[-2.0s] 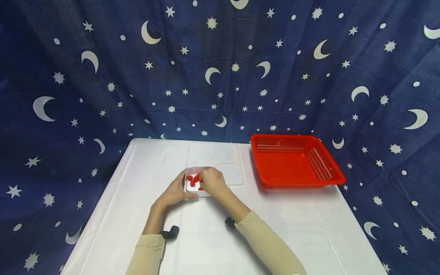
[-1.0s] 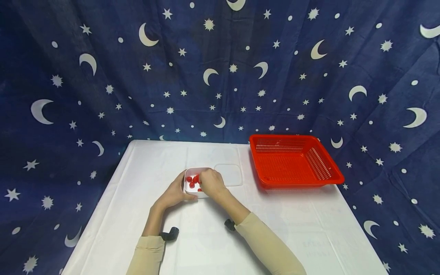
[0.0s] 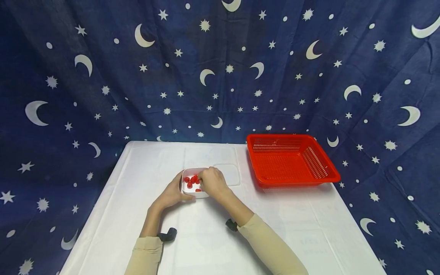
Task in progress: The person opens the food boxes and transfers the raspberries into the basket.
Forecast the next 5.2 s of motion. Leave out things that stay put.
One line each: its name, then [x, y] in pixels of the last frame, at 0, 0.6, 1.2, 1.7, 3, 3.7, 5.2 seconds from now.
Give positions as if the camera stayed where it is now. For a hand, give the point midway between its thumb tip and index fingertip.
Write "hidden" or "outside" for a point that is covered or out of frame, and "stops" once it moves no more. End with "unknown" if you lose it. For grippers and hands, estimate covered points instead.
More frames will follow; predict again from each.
small pale spoon: hidden hidden [218, 169] [230, 163] [259, 158] [266, 162] hidden
red raspberry: hidden [207, 175] [220, 168] [232, 163] [261, 158] [267, 162] hidden
right hand: [202, 181] [208, 175] [218, 168] [230, 162] [259, 156] [266, 162] [272, 172]

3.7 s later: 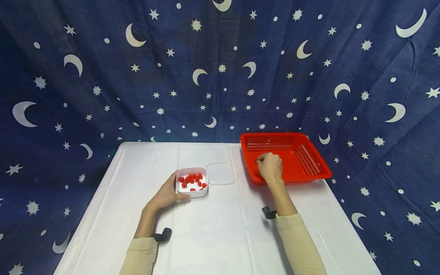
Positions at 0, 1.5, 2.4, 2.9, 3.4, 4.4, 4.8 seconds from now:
small pale spoon: [259, 160] hidden hidden hidden [248, 159] [205, 166] hidden
red raspberry: [261, 160] hidden hidden hidden hidden [256, 175] [256, 175]
right hand: [260, 160] [265, 170] [268, 171] [270, 165] [251, 157] [205, 168] [199, 174]

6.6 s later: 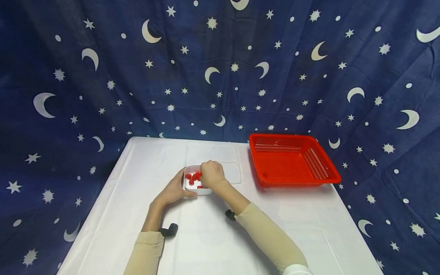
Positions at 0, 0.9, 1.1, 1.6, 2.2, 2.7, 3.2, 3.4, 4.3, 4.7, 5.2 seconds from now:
small pale spoon: hidden [222, 158] [232, 152] [252, 145] hidden hidden hidden hidden hidden hidden [228, 154]
red raspberry: hidden [223, 157] [233, 151] [252, 144] hidden hidden hidden hidden hidden hidden [264, 171]
right hand: [205, 176] [224, 159] [233, 152] [254, 146] [269, 149] [271, 156] [270, 164] [270, 163] [270, 161] [259, 154] [228, 154]

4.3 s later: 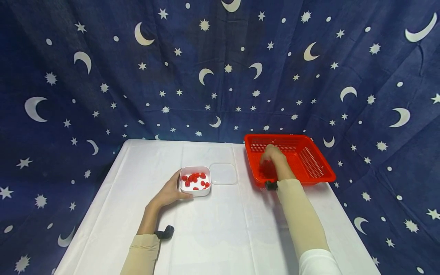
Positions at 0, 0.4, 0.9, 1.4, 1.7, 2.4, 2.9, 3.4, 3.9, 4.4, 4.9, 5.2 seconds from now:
small pale spoon: hidden hidden [223, 154] [201, 170] [198, 177] hidden hidden hidden hidden hidden hidden hidden
red raspberry: [203, 183] [203, 183] [203, 183] [203, 183] hidden hidden hidden hidden [244, 143] [259, 149] [268, 152] hidden
right hand: [266, 161] [254, 154] [223, 155] [202, 171] [201, 178] [198, 180] [204, 172] [222, 158] [245, 147] [261, 148] [270, 152] [273, 156]

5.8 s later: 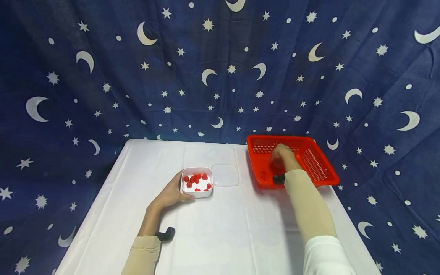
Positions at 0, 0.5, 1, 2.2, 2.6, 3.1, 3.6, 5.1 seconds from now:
small pale spoon: hidden hidden hidden [241, 142] [213, 157] [200, 173] hidden [237, 140]
red raspberry: [205, 176] [205, 176] [205, 176] [205, 176] [205, 176] hidden hidden [239, 141]
right hand: [275, 161] [272, 167] [272, 169] [243, 144] [212, 161] [202, 174] [199, 175] [237, 139]

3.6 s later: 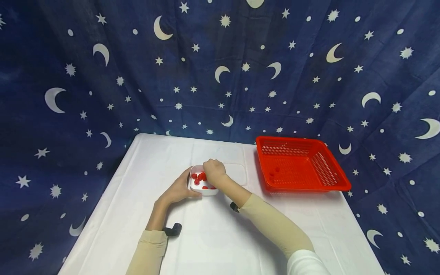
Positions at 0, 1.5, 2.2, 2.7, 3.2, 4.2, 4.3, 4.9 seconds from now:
small pale spoon: hidden [249, 140] [276, 141] [278, 150] hidden hidden hidden [279, 152]
red raspberry: hidden [251, 141] [277, 142] [278, 152] hidden hidden hidden hidden
right hand: [208, 174] [249, 138] [276, 137] [280, 149] [280, 154] [278, 163] [278, 163] [279, 153]

